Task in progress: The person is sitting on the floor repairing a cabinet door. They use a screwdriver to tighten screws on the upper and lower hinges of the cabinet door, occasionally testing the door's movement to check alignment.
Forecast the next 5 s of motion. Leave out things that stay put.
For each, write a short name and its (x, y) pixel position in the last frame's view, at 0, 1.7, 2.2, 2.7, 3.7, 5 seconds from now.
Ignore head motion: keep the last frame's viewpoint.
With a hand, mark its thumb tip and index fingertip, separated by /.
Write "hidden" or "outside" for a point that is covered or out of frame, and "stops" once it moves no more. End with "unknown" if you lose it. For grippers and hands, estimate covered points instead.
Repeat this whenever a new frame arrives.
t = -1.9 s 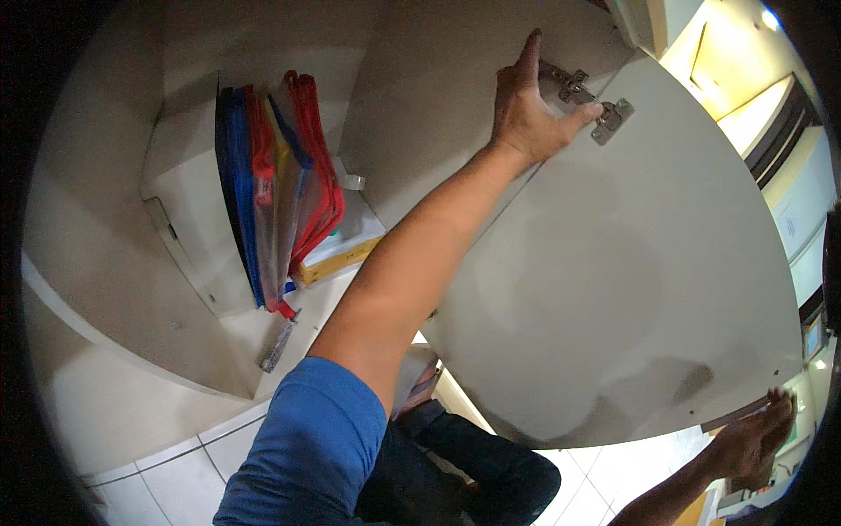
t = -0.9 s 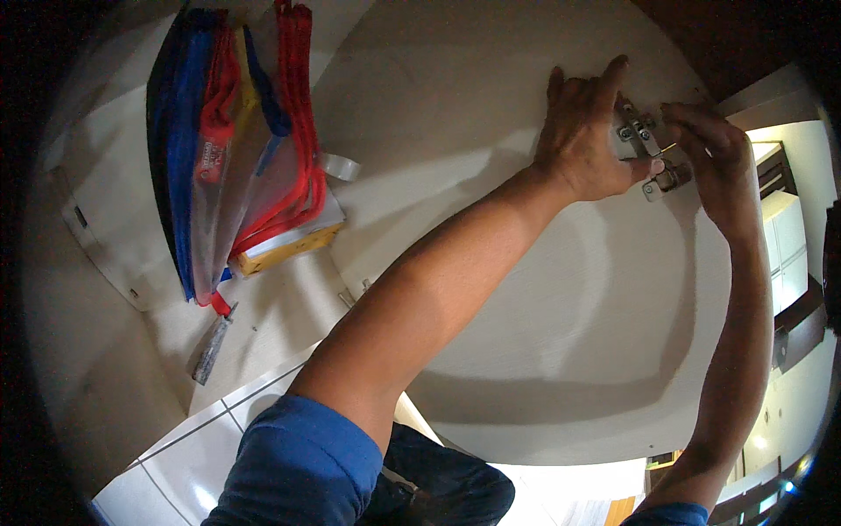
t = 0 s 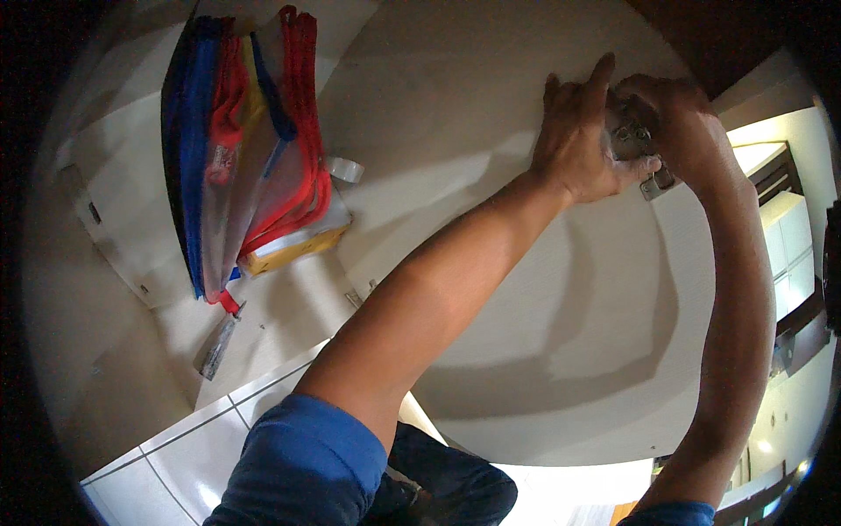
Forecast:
cream cabinet door with metal hinges: (605, 335) (493, 400) hidden hidden (592, 324) (592, 324)
gray-handled screwdriver: (218, 345) (218, 345) (218, 345) (218, 345) (218, 345) (362, 436)
right hand: (637, 107)/(627, 92) (526, 384)/(530, 373) unknown

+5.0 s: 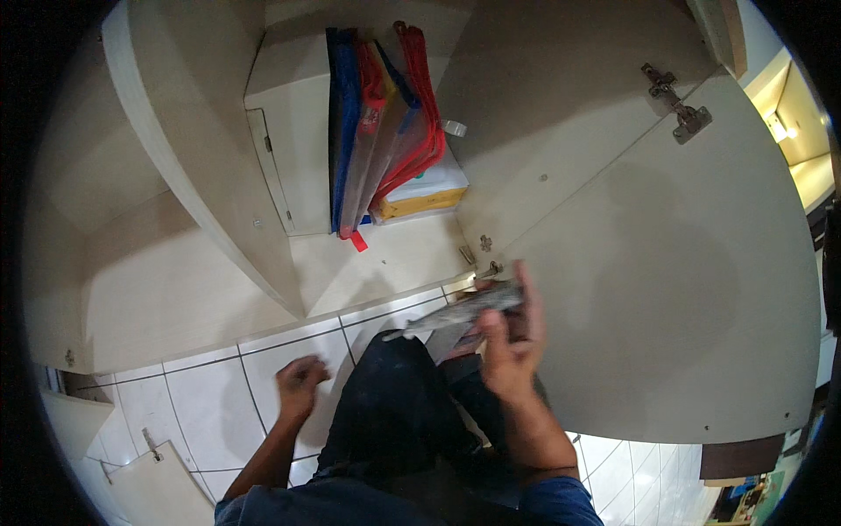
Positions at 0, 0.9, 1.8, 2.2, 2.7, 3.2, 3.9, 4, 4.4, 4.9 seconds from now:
gray-handled screwdriver: (460, 312) (615, 325) (625, 61) (638, 52) (639, 54) (637, 55) (637, 52) (637, 52) (636, 50) (645, 54)
left hand: (319, 368)/(318, 363) (495, 307)/(503, 294) (632, 104)/(625, 95) (663, 71)/(657, 57) (661, 69)/(652, 64) (656, 79)/(648, 75) (649, 48)/(637, 41) (647, 48)/(634, 39) (644, 32)/(625, 29) (647, 41)/(632, 19)
right hand: (483, 314)/(509, 267) (664, 364)/(717, 309) (660, 76)/(640, 2) (606, 25)/outside (621, 25)/outside (608, 25)/outside (598, 29)/outside (599, 25)/outside (609, 23)/outside (618, 11)/outside

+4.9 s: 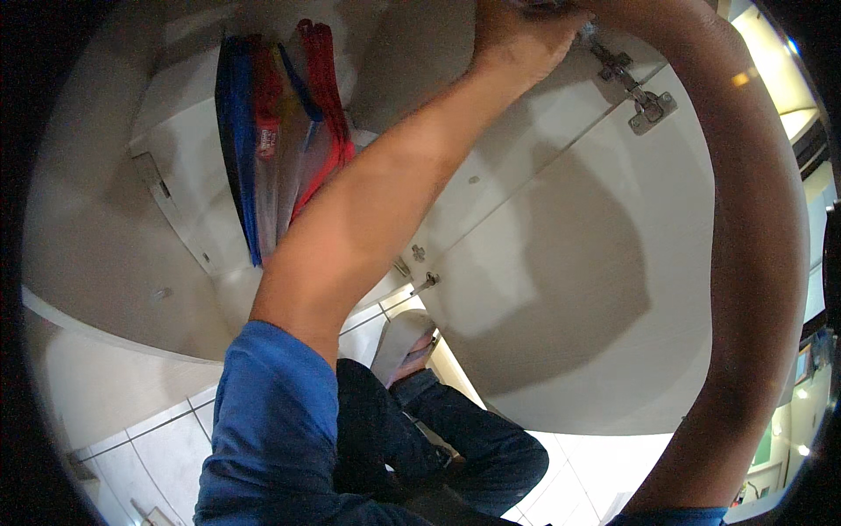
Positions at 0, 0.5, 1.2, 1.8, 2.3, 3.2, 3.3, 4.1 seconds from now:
cream cabinet door with metal hinges: (614, 276) (614, 276) (614, 276) (614, 276) (633, 265) (626, 256) stops
gray-handled screwdriver: (583, 28) (575, 21) (568, 22) (537, 3) outside (516, 12) (523, 10) (525, 13)
left hand: (586, 13)/outside (578, 5)/outside outside outside (548, 12)/outside (491, 19)/outside (488, 16)/outside (519, 17)/outside

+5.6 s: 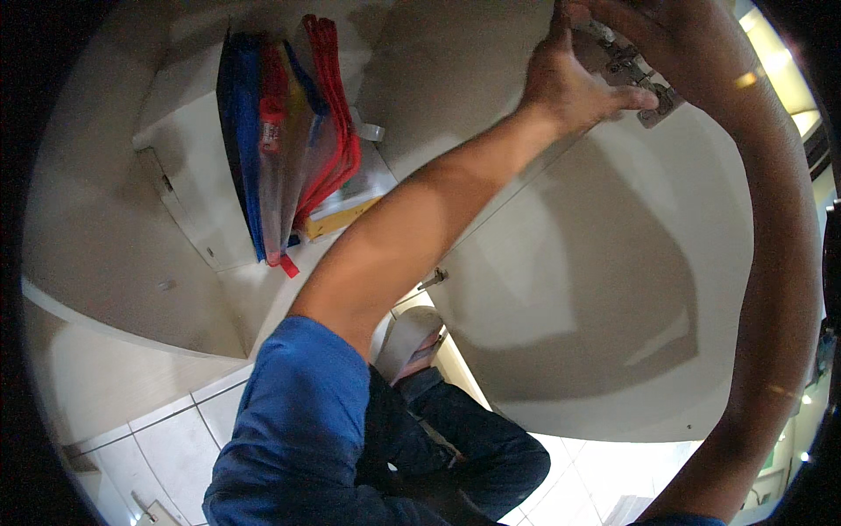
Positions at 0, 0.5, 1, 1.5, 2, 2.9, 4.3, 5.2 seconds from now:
left hand: (656, 88)/outside (660, 81)/outside (657, 84)/outside (658, 82)/outside (653, 82)/outside (674, 104)/(654, 62) (639, 101)/(622, 46) (658, 88)/(619, 3)

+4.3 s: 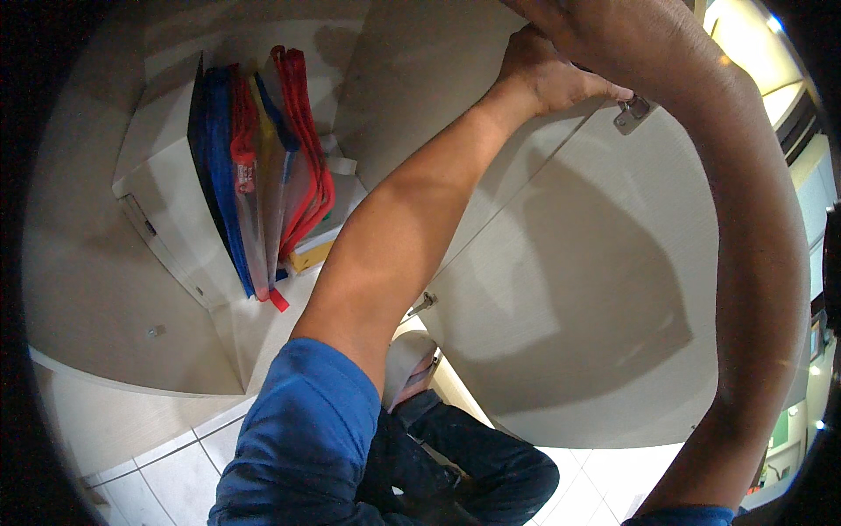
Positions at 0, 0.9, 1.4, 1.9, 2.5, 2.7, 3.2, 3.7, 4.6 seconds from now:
cream cabinet door with metal hinges: (611, 289) (611, 288) (598, 281) (617, 292) (598, 278) (616, 289) (610, 287) (602, 279) (603, 282)
left hand: (617, 105)/(596, 50) (635, 90)/(588, 5) (615, 96)/(512, 12) (619, 100)/(554, 29) (607, 84)/(532, 23) (630, 102)/(533, 19) (620, 95)/(526, 14) (608, 94)/(517, 12) (608, 93)/(522, 16)
right hand: outside outside outside (485, 38)/(461, 3) outside outside outside outside outside

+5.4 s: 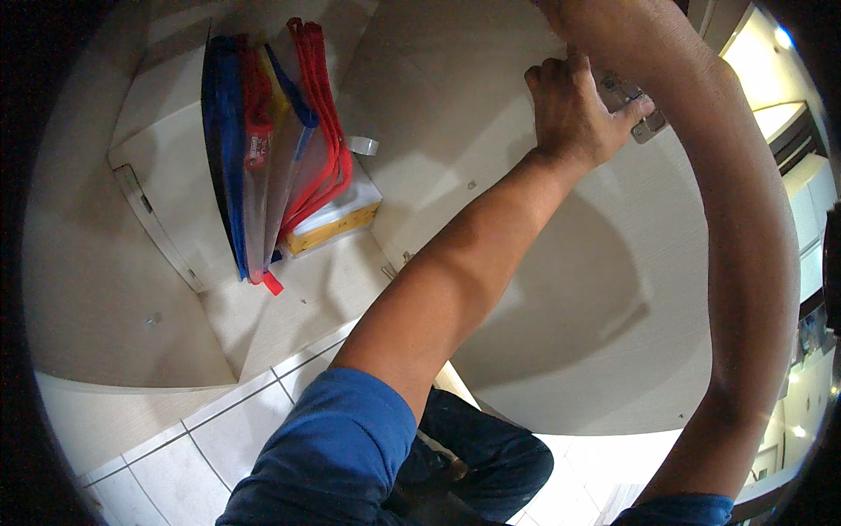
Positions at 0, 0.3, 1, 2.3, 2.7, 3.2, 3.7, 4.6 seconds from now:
gray-handled screwdriver: hidden hidden hidden (586, 37) (595, 38) (589, 37) (584, 36) (617, 11)
left hand: (636, 110)/(579, 28) (652, 118)/(587, 26) (641, 115)/(575, 23) (640, 110)/(566, 19) (647, 114)/(576, 22) (636, 114)/(563, 21) (636, 111)/(559, 18) (622, 97)/(597, 47)
right hand: outside outside outside outside outside outside outside (616, 10)/outside

